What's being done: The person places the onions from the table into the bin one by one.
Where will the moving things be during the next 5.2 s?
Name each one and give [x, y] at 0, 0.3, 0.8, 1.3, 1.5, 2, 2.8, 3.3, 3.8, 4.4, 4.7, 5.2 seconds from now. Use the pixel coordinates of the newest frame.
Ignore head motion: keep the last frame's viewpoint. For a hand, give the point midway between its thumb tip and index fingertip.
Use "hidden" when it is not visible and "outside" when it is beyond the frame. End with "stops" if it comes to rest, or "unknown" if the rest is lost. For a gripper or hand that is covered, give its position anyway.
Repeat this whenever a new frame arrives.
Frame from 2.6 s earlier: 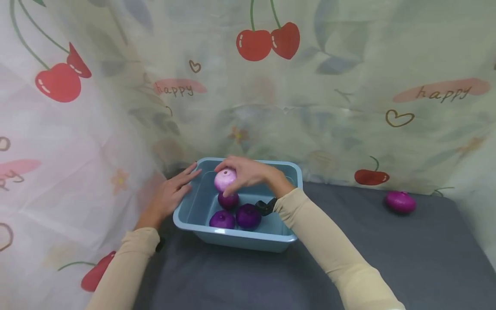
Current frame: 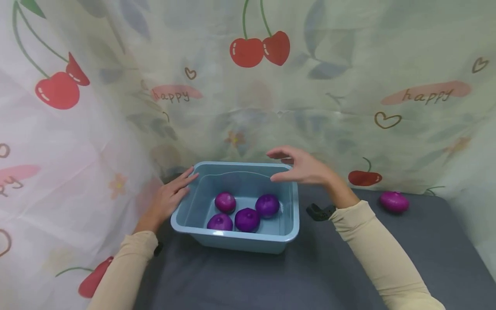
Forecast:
magenta onion: [394, 201] [394, 201] [394, 201] [394, 201] [394, 201] [394, 201] [394, 201] [394, 195] [385, 183] [354, 170] [337, 166] [300, 162]
right hand: [269, 166] [291, 166] [327, 170] [364, 173] [375, 177] [388, 188] [388, 195] [384, 189] [374, 179] [347, 167] [332, 162] [294, 159]

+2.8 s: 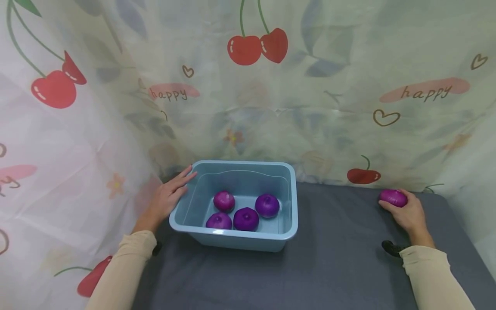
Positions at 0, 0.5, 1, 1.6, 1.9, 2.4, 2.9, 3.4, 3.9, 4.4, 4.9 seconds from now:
magenta onion: [393, 199] [392, 193] [383, 181] [352, 168] [335, 164] [298, 161] [258, 157] [231, 165] [220, 181] [227, 185] [233, 192]
right hand: [387, 193] [383, 188] [372, 177] [346, 166] [330, 160] [293, 158] [253, 155] [227, 165] [217, 180] [224, 185] [229, 193]

